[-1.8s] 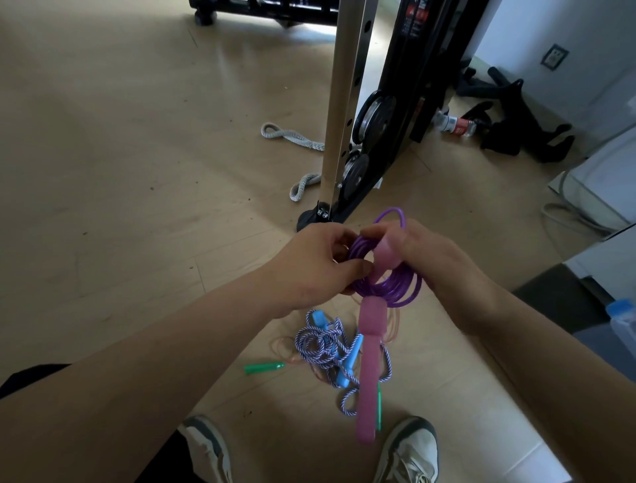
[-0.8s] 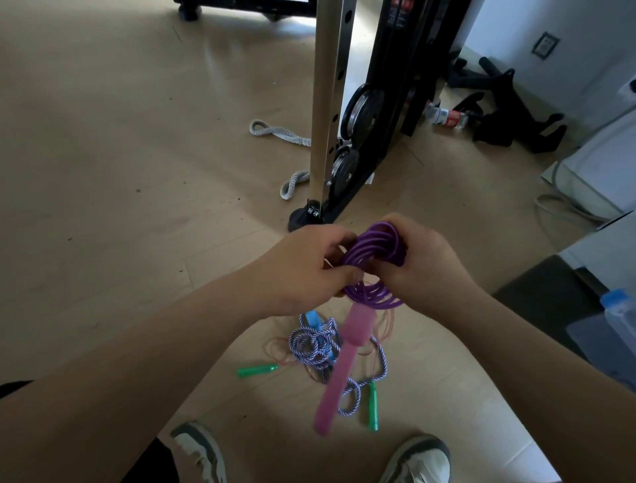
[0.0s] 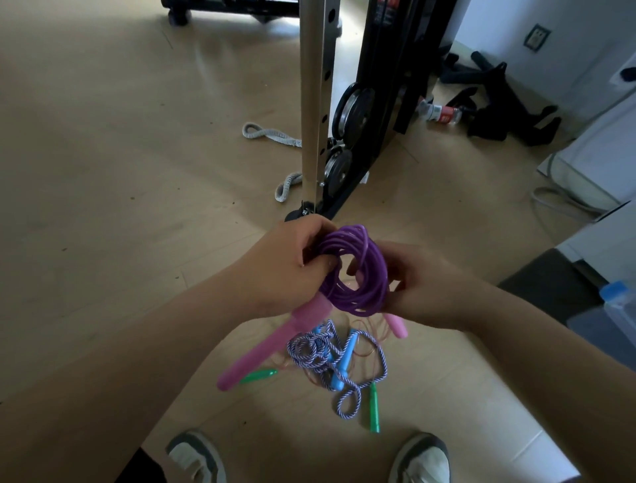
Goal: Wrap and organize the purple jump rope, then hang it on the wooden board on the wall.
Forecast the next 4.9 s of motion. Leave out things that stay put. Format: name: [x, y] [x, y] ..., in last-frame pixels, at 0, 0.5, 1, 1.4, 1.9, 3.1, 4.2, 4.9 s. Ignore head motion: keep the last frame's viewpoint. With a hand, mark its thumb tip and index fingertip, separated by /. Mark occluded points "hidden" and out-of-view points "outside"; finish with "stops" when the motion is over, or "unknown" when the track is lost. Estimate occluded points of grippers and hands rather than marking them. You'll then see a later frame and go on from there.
purple jump rope with pink handles: [350, 279] [358, 249] [476, 149] hidden hidden hidden outside outside
left hand: [332, 258]/[345, 242] [342, 248]/[352, 226] [453, 145]/[470, 112] unknown
right hand: [364, 301]/[348, 264] [405, 262]/[389, 247] [487, 237]/[485, 204] unknown

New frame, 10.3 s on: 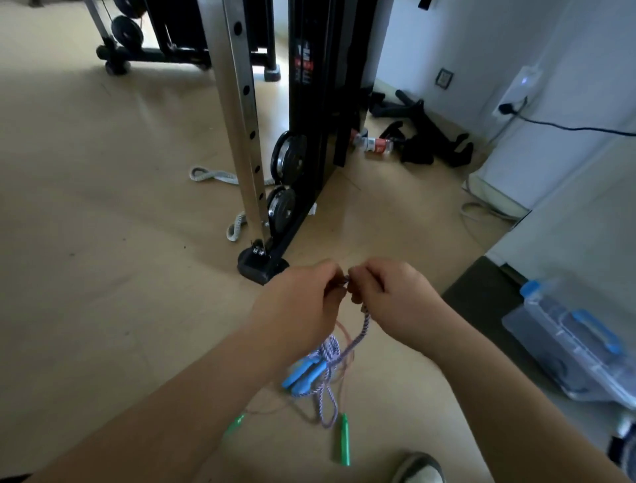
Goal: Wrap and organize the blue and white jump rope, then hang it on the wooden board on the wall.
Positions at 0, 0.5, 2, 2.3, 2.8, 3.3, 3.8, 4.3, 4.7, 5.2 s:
blue and white jump rope with blue handles: [323, 359] [329, 341] [317, 333] [314, 359] [309, 372] [304, 368] [299, 361] [303, 377] [303, 361] [307, 367]
left hand: [342, 285]/[341, 285] [368, 310]/[352, 308] [323, 236]/[334, 247] [334, 298]/[334, 281] [344, 303]/[325, 314] [307, 296]/[310, 296] [319, 220]/[332, 249] [346, 316]/[338, 334] [320, 234]/[331, 250] [336, 254]/[338, 279]
right hand: [353, 265]/[353, 290] [362, 221]/[357, 242] [338, 265]/[338, 279] [335, 257]/[345, 285] [353, 237]/[348, 266] [339, 266]/[338, 280] [342, 337]/[319, 328] [360, 240]/[345, 251] [345, 308]/[342, 320] [372, 285]/[349, 253]

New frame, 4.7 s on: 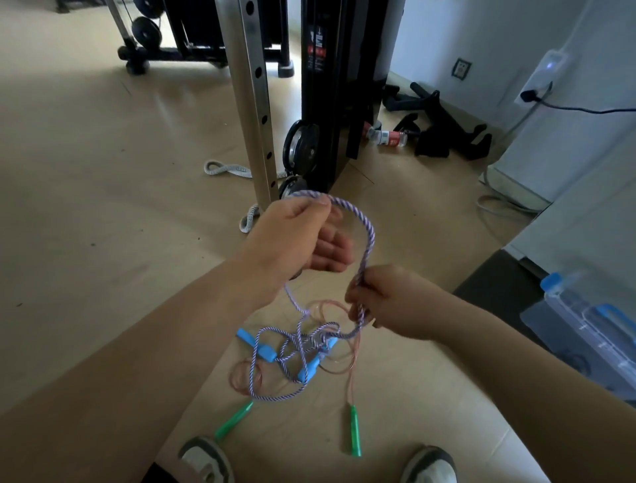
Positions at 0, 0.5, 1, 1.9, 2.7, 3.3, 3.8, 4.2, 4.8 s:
blue and white jump rope with blue handles: [310, 329] [312, 333] [332, 333] [337, 325] [312, 345] [314, 337] [350, 345] [311, 335] [315, 351]
left hand: [328, 213]/[340, 229] [345, 232]/[347, 257] [353, 283]/[368, 271] [375, 215]/[395, 221] [355, 262]/[370, 265] [351, 242]/[356, 253] [371, 307]/[354, 322] [355, 241]/[352, 247] [378, 309]/[358, 317]
right hand: [354, 290]/[351, 302] [381, 266]/[358, 234] [386, 253]/[383, 269] [377, 322]/[364, 324] [365, 251]/[360, 280] [374, 249]/[366, 278] [397, 230]/[380, 244] [376, 265]/[370, 285] [377, 253]/[376, 267]

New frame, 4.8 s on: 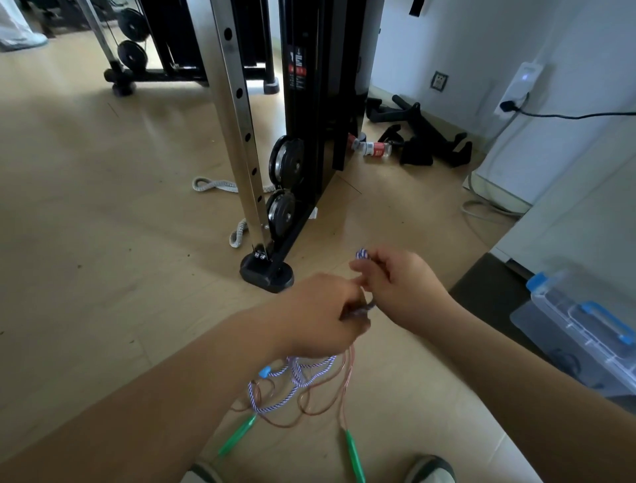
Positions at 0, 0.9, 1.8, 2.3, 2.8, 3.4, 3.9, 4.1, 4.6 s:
blue and white jump rope with blue handles: [303, 364] [310, 357] [319, 352] [341, 303] [367, 285] [363, 281] [346, 298] [360, 292] [372, 267]
left hand: [364, 317]/[345, 327] [377, 326]/[365, 336] [369, 302]/[361, 313] [327, 253]/[327, 263] [376, 310]/[371, 321] [335, 290]/[333, 305] [356, 274]/[347, 286] [328, 252]/[326, 259] [369, 310]/[361, 323]
right hand: [361, 262]/[361, 276] [363, 258]/[369, 274] [370, 254]/[376, 278] [355, 264]/[335, 282] [377, 257]/[376, 282] [375, 235]/[345, 249] [372, 266]/[384, 292] [357, 264]/[346, 291] [370, 257]/[376, 278]

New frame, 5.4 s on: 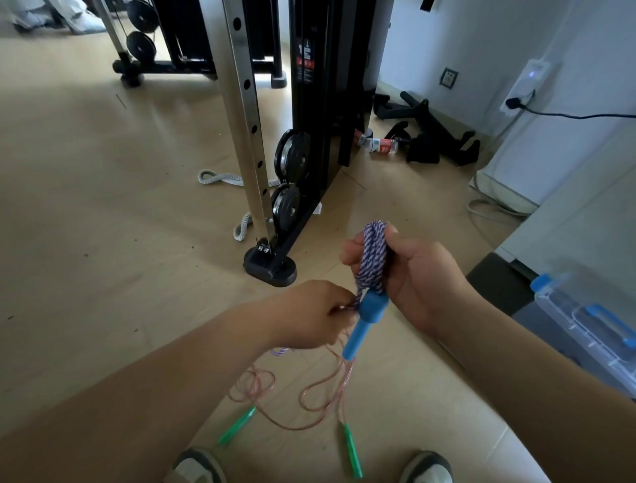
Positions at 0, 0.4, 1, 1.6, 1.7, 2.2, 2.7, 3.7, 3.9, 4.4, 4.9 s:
blue and white jump rope with blue handles: [372, 267] [369, 276] [373, 261] [368, 278] [367, 266] [367, 285] [379, 269] [369, 268] [363, 267] [359, 279] [382, 272]
left hand: [352, 311]/[336, 323] [358, 259]/[343, 263] [373, 323]/[348, 333] [338, 290]/[334, 300] [347, 312]/[333, 325] [327, 239]/[330, 246] [360, 305]/[345, 318] [361, 276]/[368, 263] [354, 269]/[352, 261] [343, 277]/[331, 278] [335, 312]/[345, 304]
right hand: [384, 230]/[355, 243] [367, 251]/[364, 283] [366, 245]/[365, 267] [370, 243]/[335, 270] [381, 235]/[346, 247] [368, 248]/[350, 282] [387, 230]/[364, 250] [357, 258]/[370, 266] [357, 274]/[368, 259] [355, 272]/[364, 277] [385, 247]/[393, 266]

